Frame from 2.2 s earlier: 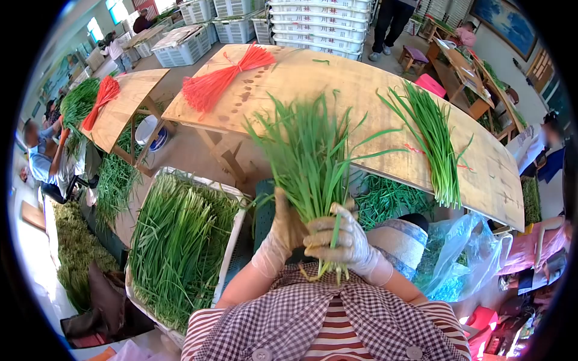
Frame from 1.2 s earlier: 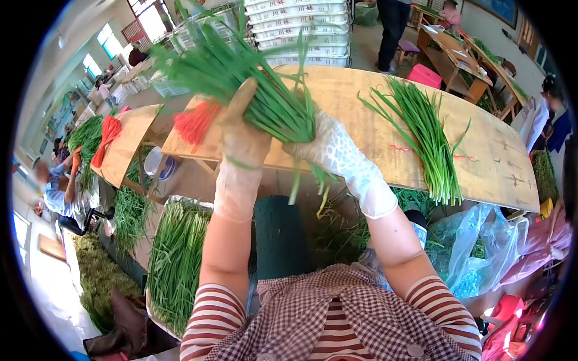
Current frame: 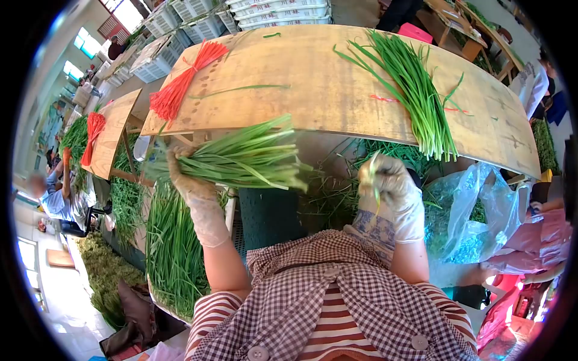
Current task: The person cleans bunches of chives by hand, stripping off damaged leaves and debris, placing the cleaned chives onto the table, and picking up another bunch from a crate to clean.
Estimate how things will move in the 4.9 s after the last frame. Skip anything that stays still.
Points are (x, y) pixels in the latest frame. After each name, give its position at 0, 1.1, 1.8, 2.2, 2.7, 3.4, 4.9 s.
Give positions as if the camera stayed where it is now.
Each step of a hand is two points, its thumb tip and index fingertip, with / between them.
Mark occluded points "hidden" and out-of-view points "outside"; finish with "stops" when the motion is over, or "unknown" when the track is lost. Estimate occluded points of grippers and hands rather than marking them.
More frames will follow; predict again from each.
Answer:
bunch of green chives: (230, 161) (264, 175) (258, 156) (238, 164) (226, 167) (231, 166) (213, 160)
left hand: (168, 150)/(177, 155) (206, 152)/(195, 131) (183, 133)/(195, 146) (170, 145)/(182, 156) (157, 159)/(171, 168) (171, 151)/(184, 162) (147, 162)/(162, 168)
right hand: (365, 180)/(363, 170) (349, 197)/(335, 195) (312, 184)/(305, 179) (363, 181)/(355, 185) (353, 154)/(357, 148) (310, 178)/(306, 166) (346, 167)/(345, 164)

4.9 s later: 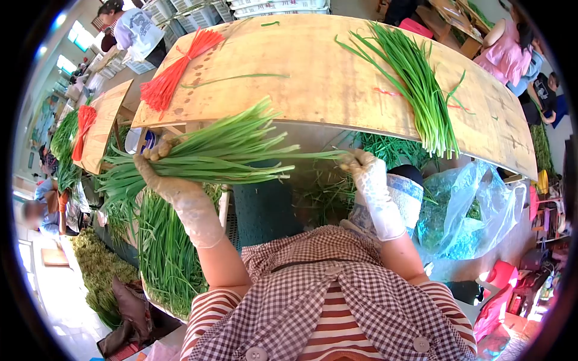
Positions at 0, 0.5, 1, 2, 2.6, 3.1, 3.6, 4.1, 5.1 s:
bunch of green chives: (208, 153) (227, 156) (224, 152) (217, 157) (228, 153) (218, 138) (228, 145) (233, 156) (244, 162)
left hand: (136, 158)/(152, 163) (157, 148)/(170, 153) (160, 145)/(172, 155) (154, 149)/(170, 155) (160, 144)/(177, 148) (150, 145)/(164, 142) (154, 148)/(166, 149) (158, 150)/(169, 160) (175, 147)/(185, 159)
right hand: (347, 161)/(346, 158) (313, 161)/(312, 157) (330, 154)/(320, 152) (310, 164)/(312, 160) (300, 161)/(285, 146) (322, 161)/(315, 147) (309, 185)/(303, 158) (304, 185)/(306, 154) (321, 149)/(321, 142)

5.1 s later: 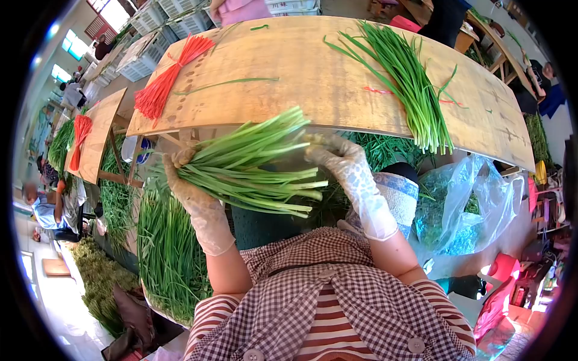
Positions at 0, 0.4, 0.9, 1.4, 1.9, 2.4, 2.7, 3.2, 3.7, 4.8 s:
bunch of green chives: (235, 167) (229, 171) (217, 170) (216, 169) (211, 167) (223, 170) (228, 171) (231, 176) (228, 173) (217, 176)
left hand: (167, 154)/(178, 166) (156, 159)/(167, 174) (152, 163)/(165, 180) (155, 161)/(169, 175) (151, 164)/(165, 177) (157, 167)/(171, 179) (167, 158)/(179, 173) (177, 145)/(183, 150) (176, 152)/(187, 156) (146, 181)/(160, 190)
right hand: (311, 151)/(310, 143) (351, 137)/(345, 132) (293, 183)/(292, 169) (302, 172)/(296, 168) (299, 183)/(292, 171) (310, 153)/(316, 139) (306, 153)/(304, 148) (302, 157)/(300, 143) (305, 167)/(303, 143) (318, 162)/(315, 158)

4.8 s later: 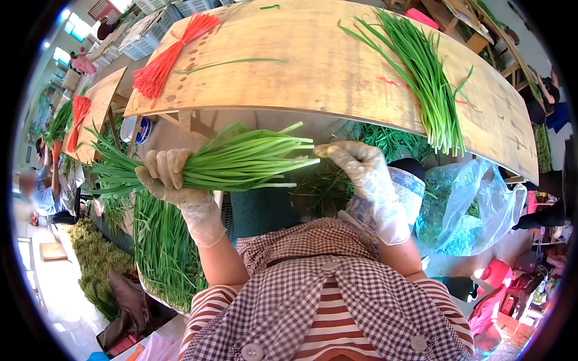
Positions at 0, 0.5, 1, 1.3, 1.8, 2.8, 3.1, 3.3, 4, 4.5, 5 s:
bunch of green chives: (217, 164) (225, 161) (215, 172) (226, 169) (228, 168) (216, 173) (215, 179) (218, 177) (196, 184) (214, 183) (231, 193)
left hand: (139, 169)/(154, 178) (151, 155)/(165, 169) (134, 186)/(151, 190) (147, 177)/(164, 182) (156, 164)/(173, 176) (134, 182)/(151, 186) (140, 188)/(156, 193) (143, 180)/(159, 186) (121, 202)/(137, 202) (137, 189)/(154, 194) (140, 179)/(160, 185)
right hand: (328, 154)/(324, 149) (309, 160)/(308, 148) (339, 157)/(332, 147) (312, 166)/(315, 154) (317, 162)/(319, 143) (328, 170)/(319, 161) (301, 183)/(301, 175) (300, 190)/(298, 179) (375, 153)/(372, 147) (309, 190)/(309, 182) (302, 188)/(283, 168)

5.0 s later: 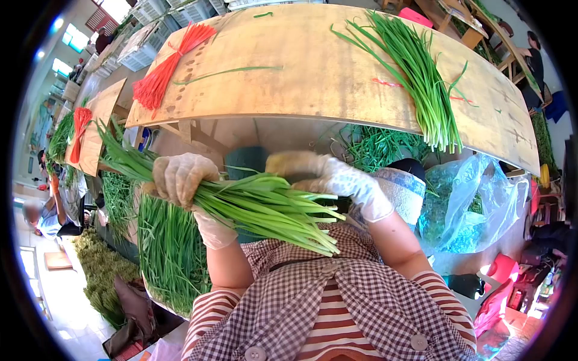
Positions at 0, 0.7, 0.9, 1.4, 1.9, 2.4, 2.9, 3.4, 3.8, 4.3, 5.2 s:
bunch of green chives: (230, 199) (214, 194) (229, 192) (212, 156) (222, 155) (223, 159) (228, 162) (228, 160) (219, 164) (223, 163) (226, 162)
left hand: (143, 187)/(162, 192) (135, 185)/(151, 192) (151, 168)/(167, 177) (139, 155)/(147, 159) (155, 147)/(164, 154) (156, 151)/(169, 160) (166, 150)/(178, 159) (159, 150)/(170, 160) (149, 155)/(162, 163) (157, 147)/(168, 154) (145, 142)/(153, 151)
right hand: (299, 191)/(280, 173) (318, 156)/(316, 134) (280, 189)/(271, 172) (339, 141)/(333, 137) (319, 165)/(322, 153) (308, 168)/(308, 158) (299, 177)/(304, 168) (333, 170)/(339, 166) (354, 142)/(352, 132) (292, 177)/(293, 167) (321, 172)/(316, 161)

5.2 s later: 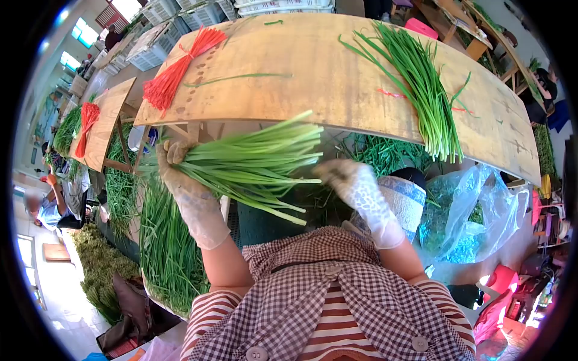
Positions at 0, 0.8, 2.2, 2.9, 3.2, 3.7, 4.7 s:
bunch of green chives: (235, 164) (310, 55) stops
few loose chive stalks: hidden (268, 88) (215, 110) (254, 115) (254, 124) (219, 123) (242, 113)
left hand: (156, 139)/(164, 149) (215, 84)/(210, 80) (227, 122)/(237, 115) (271, 128)/(280, 134) (278, 128)/(287, 135) (228, 131)/(233, 143) (265, 115)/(274, 126)
right hand: (326, 177)/(321, 167) (351, 82)/(357, 62) (323, 180)/(326, 173) (297, 149)/(293, 154) (293, 149)/(300, 144) (306, 173)/(313, 161) (338, 107)/(345, 98)

